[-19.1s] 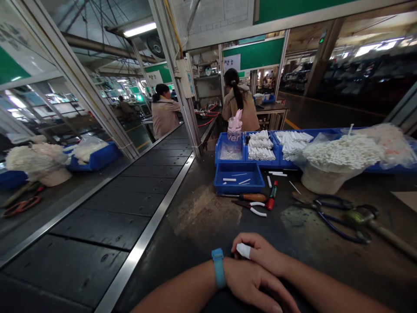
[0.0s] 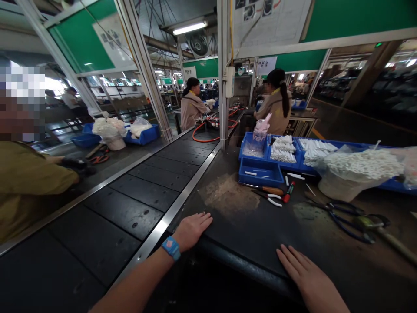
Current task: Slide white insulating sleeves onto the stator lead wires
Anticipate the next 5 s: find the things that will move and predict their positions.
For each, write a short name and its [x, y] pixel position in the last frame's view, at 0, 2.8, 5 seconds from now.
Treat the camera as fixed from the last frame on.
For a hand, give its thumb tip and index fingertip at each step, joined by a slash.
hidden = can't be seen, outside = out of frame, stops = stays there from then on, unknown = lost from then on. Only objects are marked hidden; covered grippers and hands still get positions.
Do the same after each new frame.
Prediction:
left hand: [203, 226]/[213, 220] [235, 262]/[241, 239] [210, 244]/[218, 236]

